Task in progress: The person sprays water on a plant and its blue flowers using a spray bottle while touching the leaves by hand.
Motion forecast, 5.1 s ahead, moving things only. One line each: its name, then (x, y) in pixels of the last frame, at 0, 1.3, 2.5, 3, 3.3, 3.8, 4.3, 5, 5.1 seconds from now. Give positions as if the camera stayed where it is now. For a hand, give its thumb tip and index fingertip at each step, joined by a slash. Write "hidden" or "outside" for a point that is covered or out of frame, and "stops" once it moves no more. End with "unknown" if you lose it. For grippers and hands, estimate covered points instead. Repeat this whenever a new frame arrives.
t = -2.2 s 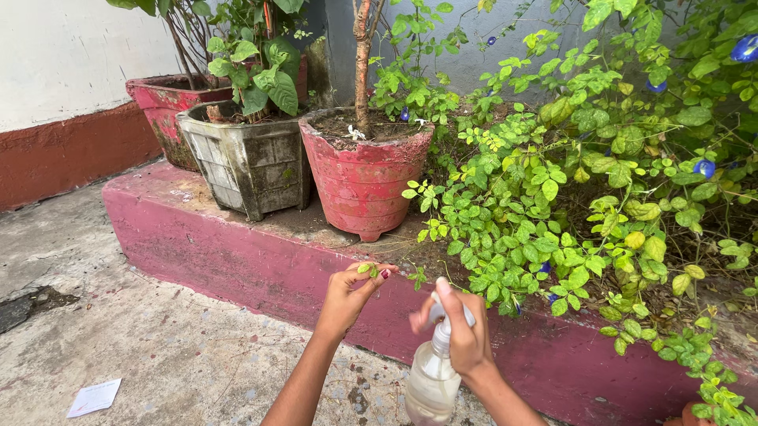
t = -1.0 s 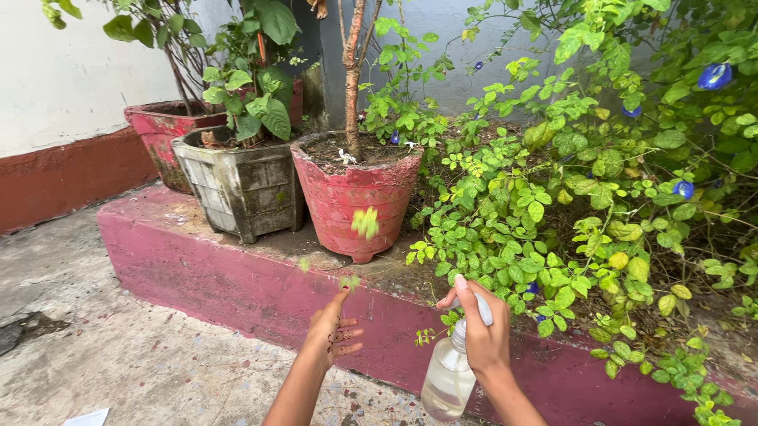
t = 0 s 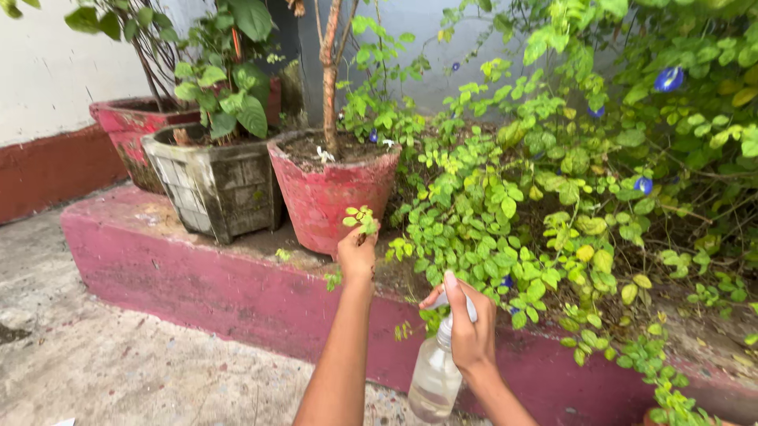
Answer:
clear spray bottle with white trigger: (438, 364) (458, 381) (456, 375) (456, 373) (456, 374) (456, 375) (450, 367) stops
left hand: (376, 232)/(373, 219) (390, 286)/(396, 276) (389, 285)/(394, 271) (382, 281)/(393, 266) (382, 281)/(389, 267) (386, 273)/(380, 268) stops
right hand: (453, 278)/(431, 304) (475, 302)/(455, 341) (473, 299)/(454, 331) (473, 302)/(450, 325) (473, 300)/(450, 325) (462, 302)/(446, 332) (455, 296)/(441, 325) (464, 294)/(440, 319) (464, 294)/(441, 322)

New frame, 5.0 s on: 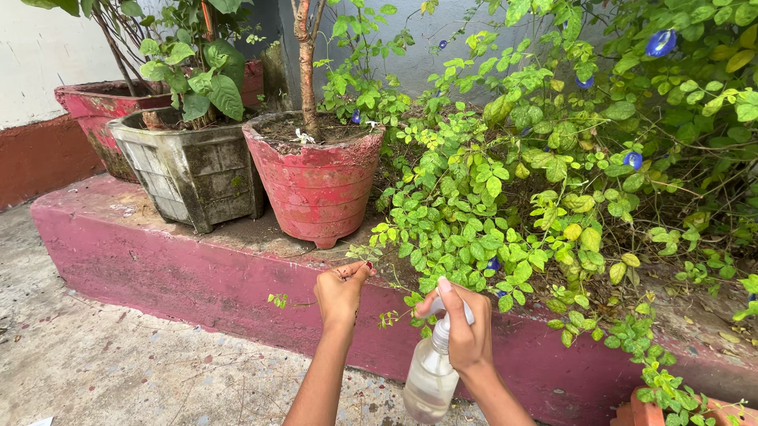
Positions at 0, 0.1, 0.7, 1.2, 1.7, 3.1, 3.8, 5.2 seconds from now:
clear spray bottle with white trigger: (434, 368) (434, 368) (433, 370) (466, 369) (543, 397) (479, 376) (479, 380) (593, 345)
left hand: (365, 267)/(365, 265) (365, 267)/(363, 265) (364, 266)/(362, 264) (357, 267)/(351, 267) (409, 247)/(397, 246) (411, 279)/(416, 232) (414, 283)/(418, 233) (575, 397)/(569, 333)
right hand: (449, 285)/(425, 312) (449, 285)/(426, 315) (446, 288)/(426, 312) (487, 285)/(463, 304) (570, 310)/(541, 330) (531, 298)/(505, 327) (538, 301)/(507, 328) (562, 260)/(596, 269)

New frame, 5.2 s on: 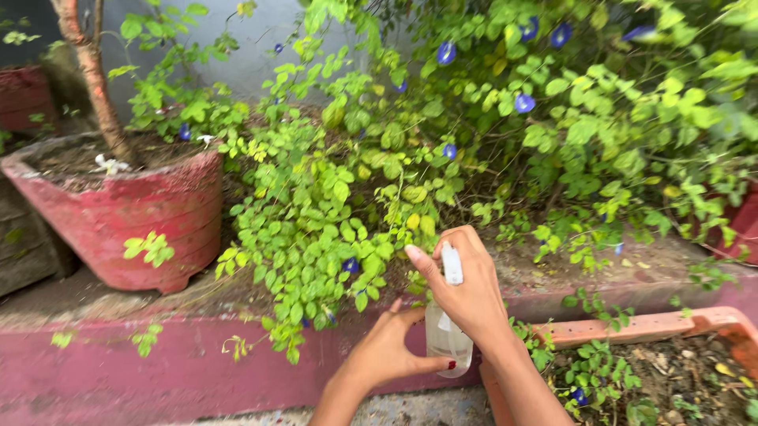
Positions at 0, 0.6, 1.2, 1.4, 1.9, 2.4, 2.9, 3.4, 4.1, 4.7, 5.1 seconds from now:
clear spray bottle with white trigger: (449, 322) (466, 266) (495, 261) (484, 266) (442, 268) (453, 272) (469, 275) (483, 284) (462, 294) (482, 276) (538, 249)
left hand: (447, 366)/(436, 310) (471, 309)/(444, 266) (380, 169)/(375, 171) (363, 178)/(355, 176) (379, 187)/(376, 180) (375, 189)/(376, 177) (404, 204)/(369, 182) (392, 206)/(379, 194) (380, 203)/(380, 195) (388, 206)/(380, 191) (453, 149)/(437, 134)
right hand: (412, 255)/(441, 255) (446, 232)/(463, 197) (477, 235)/(484, 214) (465, 237)/(470, 224) (424, 238)/(432, 217) (435, 232)/(441, 240) (447, 234)/(452, 238) (456, 241)/(460, 241) (435, 249)/(439, 256) (458, 228)/(459, 225) (526, 196)/(529, 206)

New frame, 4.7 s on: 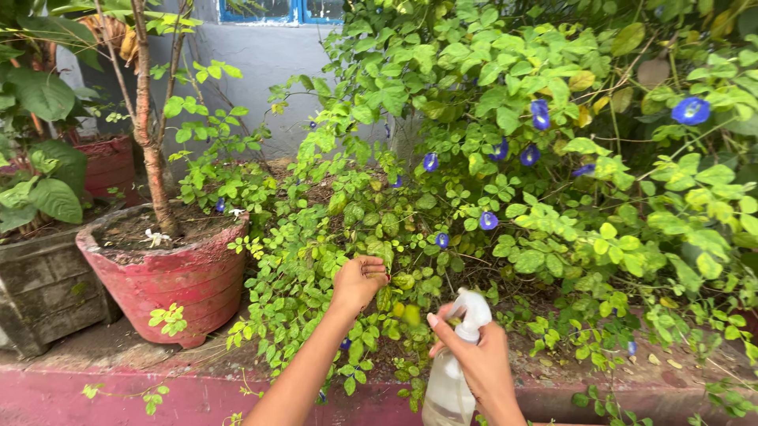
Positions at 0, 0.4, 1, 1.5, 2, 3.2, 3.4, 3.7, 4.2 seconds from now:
clear spray bottle with white trigger: (454, 373) (505, 356) (513, 370) (508, 375) (498, 370) (611, 375) (637, 385) (635, 389) (574, 385)
left hand: (385, 279)/(380, 263) (439, 239)/(429, 220) (462, 218)/(456, 201) (462, 221)/(464, 205) (453, 223)/(457, 209) (652, 259)/(648, 202) (651, 311)/(689, 284) (534, 241)/(585, 207) (527, 241)/(574, 207)
right hand: (434, 320)/(438, 316) (495, 300)/(500, 309) (503, 310)/(514, 309) (501, 313)/(511, 330) (488, 315)/(493, 320) (628, 315)/(622, 308) (664, 319)/(657, 318) (669, 320)/(647, 327) (579, 324)/(588, 331)

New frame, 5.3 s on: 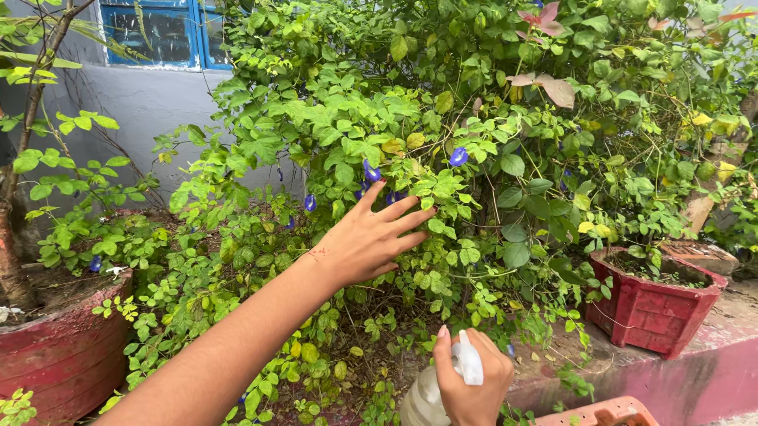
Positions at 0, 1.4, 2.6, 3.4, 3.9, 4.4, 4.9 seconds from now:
clear spray bottle with white trigger: (438, 391) (436, 403) (395, 425) (472, 424) (561, 385) (614, 375) (607, 361)
left hand: (392, 268)/(423, 235) (390, 269)/(420, 237) outside/(398, 337) outside/(434, 314) (568, 413)/(532, 294) (503, 260)/(493, 254) (493, 278)/(484, 262)
right hand: (445, 329)/(451, 350) (435, 341)/(446, 354) (402, 338)/(405, 346) (441, 394)/(480, 335) (568, 325)/(575, 306) (583, 317)/(586, 312) (579, 307)/(576, 301)

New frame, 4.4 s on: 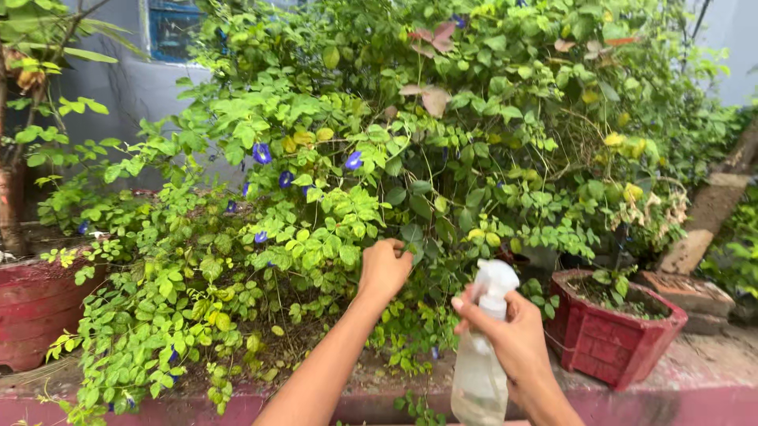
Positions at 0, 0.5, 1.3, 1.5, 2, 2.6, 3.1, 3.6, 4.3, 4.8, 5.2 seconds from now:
clear spray bottle with white trigger: (482, 355) (484, 343) (487, 355) (486, 357) (478, 344) (473, 323) (462, 317) (460, 333) (477, 331) (478, 333) (480, 338)
left hand: (409, 255)/(403, 250) (408, 273)/(401, 258) (416, 274)/(411, 257) (415, 272)/(410, 255) (401, 244)/(395, 238) (397, 238)/(396, 236) (394, 240)/(394, 238) (394, 242)/(394, 240) (421, 249)/(402, 237) (414, 254)/(405, 240) (411, 256)/(404, 243)
right hand: (459, 305)/(465, 300) (462, 295)/(462, 291) (462, 307)/(464, 303) (459, 309)/(461, 307) (454, 297)/(456, 293) (454, 268)/(458, 274) (448, 256)/(449, 264) (441, 272)/(442, 286) (466, 271)/(466, 283) (461, 279)/(464, 284) (464, 285)/(464, 295)

